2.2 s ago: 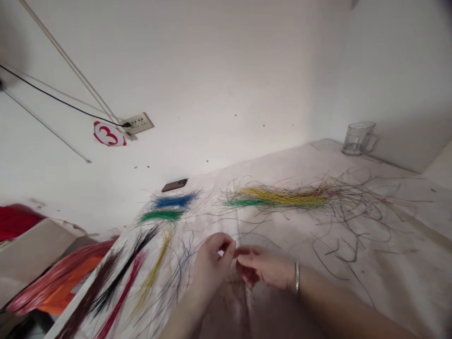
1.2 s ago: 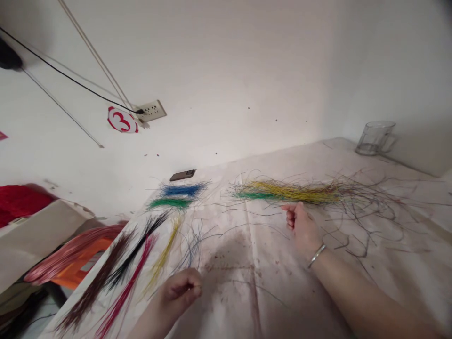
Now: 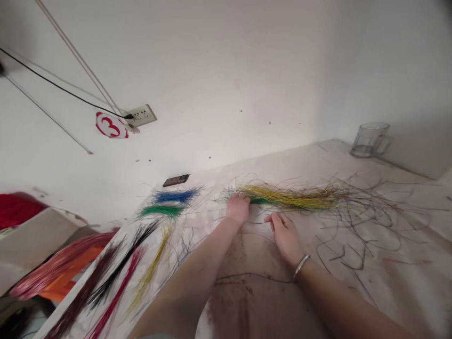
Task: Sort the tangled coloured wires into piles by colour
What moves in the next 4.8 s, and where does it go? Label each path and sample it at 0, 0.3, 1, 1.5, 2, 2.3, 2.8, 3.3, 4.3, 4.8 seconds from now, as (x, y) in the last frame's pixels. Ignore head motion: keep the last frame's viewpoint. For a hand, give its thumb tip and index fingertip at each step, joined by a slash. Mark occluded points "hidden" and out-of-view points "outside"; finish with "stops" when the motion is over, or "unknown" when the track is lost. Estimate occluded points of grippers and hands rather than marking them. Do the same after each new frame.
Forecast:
thin green wire: hidden (268, 203) (267, 225) (235, 254) (257, 279) (257, 279) (257, 279) (257, 279) hidden hidden
thin green wire: hidden hidden hidden hidden hidden hidden (265, 203) (270, 202) (237, 236) (255, 279)
left hand: (248, 205)/(250, 204) (248, 204)/(248, 206) (241, 235)/(242, 241) (197, 267)/(197, 276) (224, 277)/(224, 278) (227, 238)/(229, 238) (244, 201)/(243, 201) (247, 199)/(246, 202) (195, 256)/(198, 262) (216, 277)/(219, 283)
right hand: (272, 213)/(266, 221) (270, 213)/(265, 221) (256, 222)/(248, 230) (286, 204)/(275, 210) (280, 210)/(273, 217) (271, 214)/(265, 221) (265, 218)/(260, 225) (265, 218)/(260, 225) (282, 205)/(271, 218) (276, 210)/(272, 221)

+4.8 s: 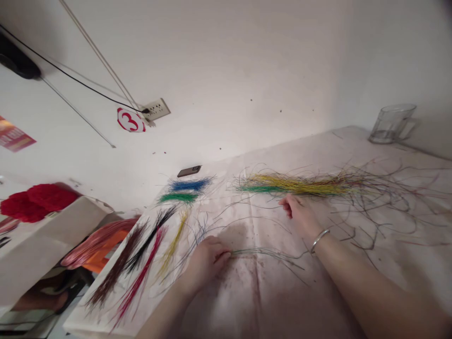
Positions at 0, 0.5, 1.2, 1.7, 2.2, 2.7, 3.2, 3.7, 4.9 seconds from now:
thin green wire: hidden hidden (271, 189) (273, 195) (269, 202) (278, 221) (271, 245) hidden hidden
left hand: (230, 251)/(232, 256) (241, 203)/(243, 202) (253, 187)/(250, 191) (248, 197)/(248, 201) (249, 205)/(247, 204) (256, 219)/(255, 221) (244, 235)/(243, 238) (240, 228)/(242, 226) (268, 221)/(266, 227)
right hand: (286, 194)/(281, 205) (277, 199)/(273, 209) (274, 200)/(271, 208) (273, 202)/(270, 210) (287, 190)/(283, 185) (284, 191)/(279, 187) (284, 193)/(278, 195) (278, 198)/(275, 204) (275, 198)/(272, 200)

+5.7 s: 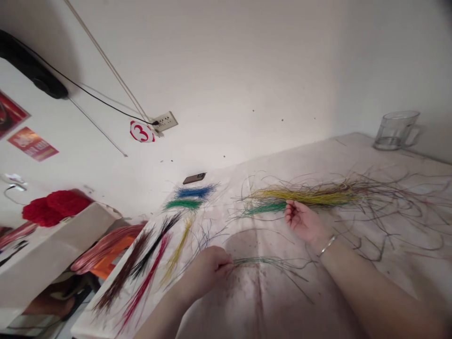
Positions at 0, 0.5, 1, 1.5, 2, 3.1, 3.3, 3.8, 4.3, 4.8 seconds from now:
thin green wire: hidden hidden (257, 208) (272, 218) (262, 260) hidden hidden hidden hidden hidden
thin green wire: hidden hidden hidden hidden hidden (266, 223) (264, 236) (262, 238) (266, 226) (256, 258)
left hand: (231, 265)/(231, 276) (232, 221)/(236, 218) (236, 210)/(236, 215) (260, 223)/(265, 229) (224, 253)/(226, 265) (263, 230)/(267, 237) (257, 229)/(257, 243) (253, 235)/(255, 223) (250, 235)/(251, 247) (221, 256)/(220, 271)
right hand: (291, 202)/(291, 201) (285, 204)/(283, 204) (282, 204)/(280, 204) (268, 213)/(264, 227) (283, 201)/(280, 204) (268, 212)/(257, 220) (270, 207)/(271, 231) (270, 211)/(277, 230) (278, 202)/(286, 219) (296, 194)/(299, 213)

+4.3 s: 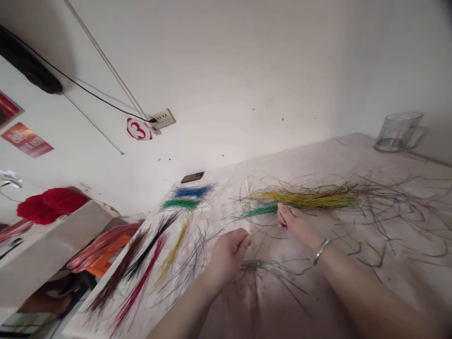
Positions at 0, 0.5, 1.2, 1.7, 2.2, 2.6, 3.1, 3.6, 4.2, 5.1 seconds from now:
thin green wire: (264, 229) (253, 262) hidden hidden hidden hidden hidden hidden hidden hidden
thin green wire: hidden hidden hidden hidden hidden (269, 208) (271, 210) (269, 228) (261, 269) hidden
left hand: (247, 239)/(248, 251) (217, 260)/(216, 275) (258, 282)/(255, 252) (262, 273)/(264, 271) (256, 215)/(257, 213) (255, 208)/(253, 212) (257, 208)/(255, 212) (247, 233)/(245, 242) (224, 268)/(227, 275) (248, 217)/(249, 217)
right hand: (277, 204)/(284, 222) (295, 196)/(298, 215) (288, 201)/(293, 216) (288, 200)/(291, 214) (287, 200)/(289, 215) (284, 200)/(286, 215) (270, 206)/(269, 218) (279, 203)/(272, 207) (288, 201)/(287, 206) (286, 201)/(285, 205)

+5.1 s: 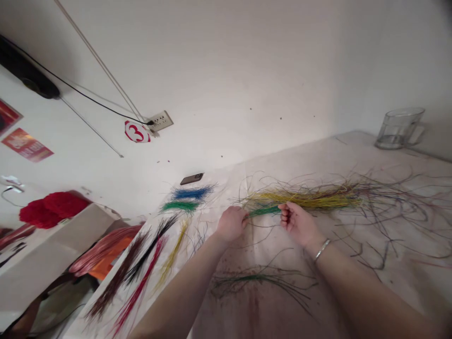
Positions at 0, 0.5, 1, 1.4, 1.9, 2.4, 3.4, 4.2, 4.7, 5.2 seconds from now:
thin green wire: hidden (266, 207) (267, 207) (265, 205) (267, 224) (262, 273) hidden hidden hidden hidden
thin dark red wire: hidden hidden hidden hidden hidden hidden hidden (251, 203) (250, 211) (266, 221)
left hand: (247, 219)/(248, 219) (246, 207)/(247, 209) (246, 207)/(246, 209) (241, 206)/(244, 209) (251, 235)/(253, 242) (224, 268)/(226, 275) (251, 217)/(251, 217) (234, 200)/(233, 203) (230, 203)/(228, 210) (261, 228)/(260, 232)

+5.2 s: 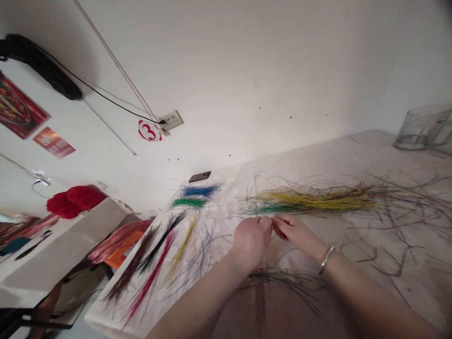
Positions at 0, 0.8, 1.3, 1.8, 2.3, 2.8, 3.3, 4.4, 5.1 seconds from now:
thin dark red wire: (274, 219) (249, 231) (158, 277) hidden hidden hidden hidden hidden hidden
thin dark wire: hidden hidden hidden hidden hidden hidden (277, 192) (268, 212) (237, 268)
left hand: (269, 226)/(268, 231) (219, 249)/(220, 255) (167, 259)/(167, 265) (180, 247)/(179, 245) (243, 213)/(249, 209) (248, 210)/(249, 210) (256, 196)/(259, 194) (245, 208)/(247, 217) (199, 265)/(198, 277)
right hand: (270, 218)/(280, 234) (284, 208)/(293, 224) (284, 211)/(291, 221) (285, 210)/(290, 220) (283, 208)/(287, 220) (283, 206)/(287, 218) (283, 206)/(285, 218) (272, 212)/(265, 224) (285, 208)/(279, 210)

